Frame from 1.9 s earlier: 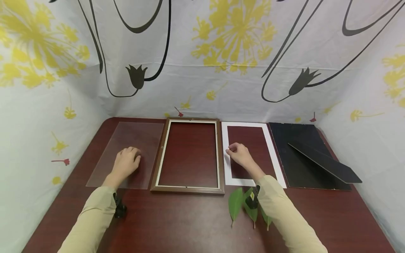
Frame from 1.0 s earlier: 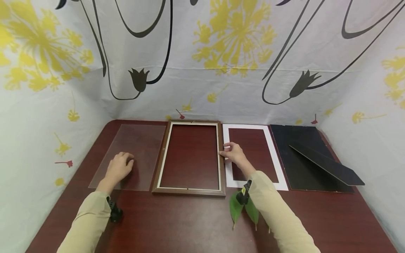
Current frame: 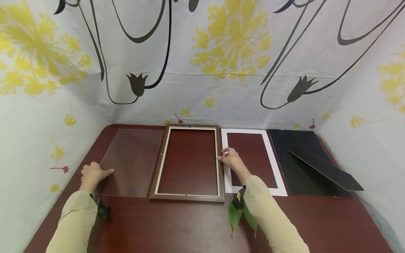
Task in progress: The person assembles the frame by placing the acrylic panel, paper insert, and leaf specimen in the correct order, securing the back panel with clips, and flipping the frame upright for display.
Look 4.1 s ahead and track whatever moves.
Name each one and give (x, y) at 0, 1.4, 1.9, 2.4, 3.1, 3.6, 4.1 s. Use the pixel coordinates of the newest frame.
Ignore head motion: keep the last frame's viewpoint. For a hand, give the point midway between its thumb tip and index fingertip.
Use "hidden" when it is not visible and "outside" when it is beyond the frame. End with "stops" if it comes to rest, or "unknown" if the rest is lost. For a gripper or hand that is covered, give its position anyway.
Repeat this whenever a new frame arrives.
clear acrylic panel: (128, 161) hidden hidden (119, 146) (142, 155) (161, 155) (175, 157)

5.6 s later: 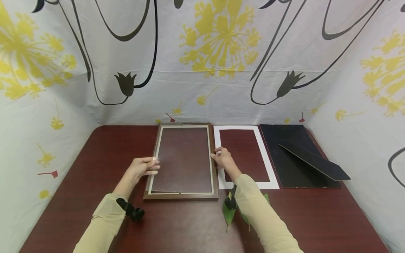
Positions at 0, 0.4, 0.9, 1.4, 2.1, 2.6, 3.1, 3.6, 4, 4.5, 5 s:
left hand: (160, 160) (162, 161) (160, 160) (159, 159) (160, 160) (159, 161) (160, 161) (158, 161) (159, 164) (159, 166) (166, 173)

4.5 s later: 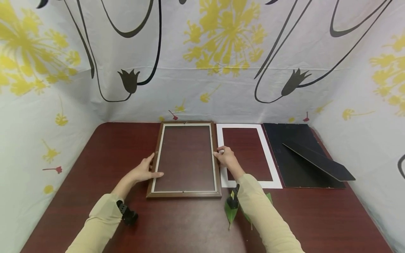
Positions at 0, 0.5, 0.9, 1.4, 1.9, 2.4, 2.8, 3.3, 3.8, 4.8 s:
left hand: (162, 163) (169, 171) (162, 161) (161, 157) stops
right hand: (218, 151) (219, 151) (218, 152) (219, 152) (219, 153) (223, 152) (252, 150) (271, 153) (272, 159) (278, 156)

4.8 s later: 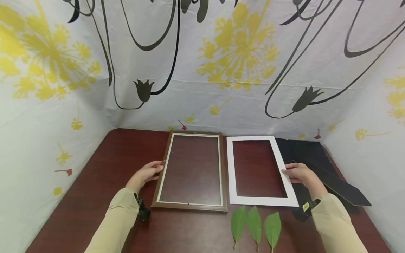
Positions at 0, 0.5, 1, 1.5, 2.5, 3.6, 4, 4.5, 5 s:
white paper mat insert: (258, 169) (257, 166) (261, 165) (263, 162) (250, 164) (231, 167) (224, 168) (214, 167) (209, 167)
right hand: (288, 171) (287, 167) (290, 163) (293, 162) (279, 163) (259, 165) (252, 167) (244, 168) (239, 168)

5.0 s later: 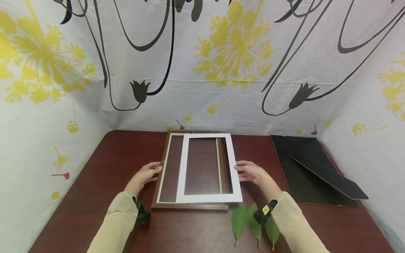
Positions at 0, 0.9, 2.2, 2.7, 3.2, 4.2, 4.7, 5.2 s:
white paper mat insert: (208, 166) (197, 166) (192, 166) stops
green leaf: (239, 221) (239, 221) (239, 221) (239, 221) (239, 221) (238, 222) (236, 217) (236, 204)
right hand: (237, 166) (226, 166) (224, 165) (225, 165) (236, 182) (249, 213) (243, 206) (240, 192)

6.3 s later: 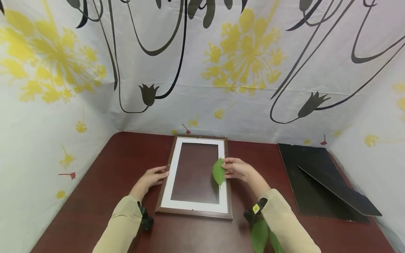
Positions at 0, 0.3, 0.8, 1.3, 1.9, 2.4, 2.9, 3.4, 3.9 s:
green leaf: (219, 171) (211, 168) (203, 162) (195, 158) (190, 155) stops
right hand: (224, 165) (217, 161) (207, 156) (200, 152) (195, 149) (199, 145) (210, 150) (233, 160) (251, 173)

